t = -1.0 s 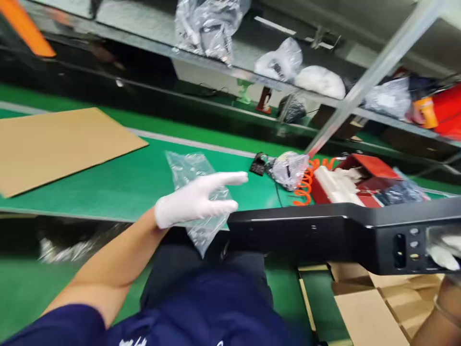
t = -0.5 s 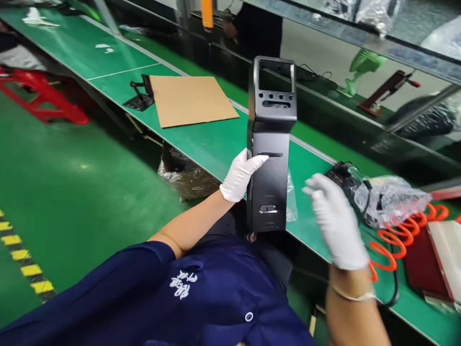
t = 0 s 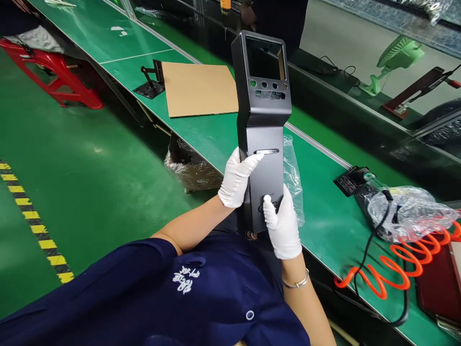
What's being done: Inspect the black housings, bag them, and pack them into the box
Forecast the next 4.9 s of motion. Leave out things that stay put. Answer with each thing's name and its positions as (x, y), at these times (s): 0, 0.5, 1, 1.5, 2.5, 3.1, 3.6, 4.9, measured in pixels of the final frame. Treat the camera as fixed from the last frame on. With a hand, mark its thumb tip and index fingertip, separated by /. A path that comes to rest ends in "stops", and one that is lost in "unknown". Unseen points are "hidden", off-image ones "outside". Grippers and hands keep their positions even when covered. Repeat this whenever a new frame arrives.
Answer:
right hand: (266, 197)/(279, 181) (280, 213)/(279, 203) (279, 211)/(279, 203) (268, 201)/(280, 185) (279, 211)/(278, 205) (294, 212)/(297, 202) (274, 212)/(273, 206) (278, 211)/(275, 206)

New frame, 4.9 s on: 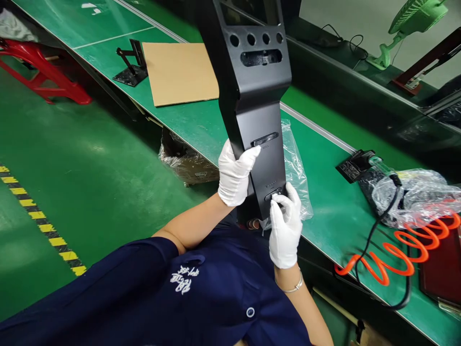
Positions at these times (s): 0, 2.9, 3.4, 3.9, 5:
long black plastic housing: (256, 113) (317, 191) (347, 202) (303, 175) (284, 163)
left hand: (259, 143)/(252, 133) (330, 206)/(305, 224) (331, 254)/(343, 249) (293, 200)/(287, 208) (292, 162)/(284, 163)

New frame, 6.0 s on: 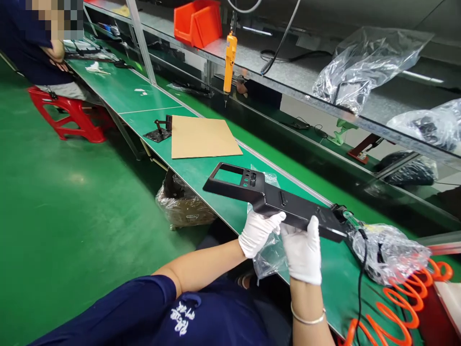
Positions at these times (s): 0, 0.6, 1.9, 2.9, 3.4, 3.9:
long black plastic housing: (274, 201) (270, 206) (273, 214) (270, 213) (255, 205) (268, 210)
left hand: (286, 212)/(278, 223) (258, 192)/(252, 205) (246, 193)/(258, 212) (257, 195)/(246, 208) unknown
right hand: (314, 214)/(303, 206) (292, 218)/(290, 217) (283, 234)/(297, 222) (279, 231)/(281, 224) (278, 228)/(267, 223) (289, 229)/(281, 228)

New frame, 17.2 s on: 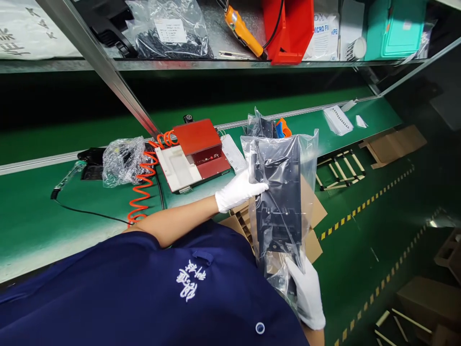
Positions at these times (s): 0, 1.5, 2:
long black plastic housing: (279, 210) (265, 205) (255, 227)
clear plastic bag: (281, 210) (264, 202) (255, 227)
left hand: (275, 184)/(272, 172) (257, 169)/(274, 182) (266, 207)/(287, 199)
right hand: (286, 255)/(285, 246) (275, 263)/(281, 258) unknown

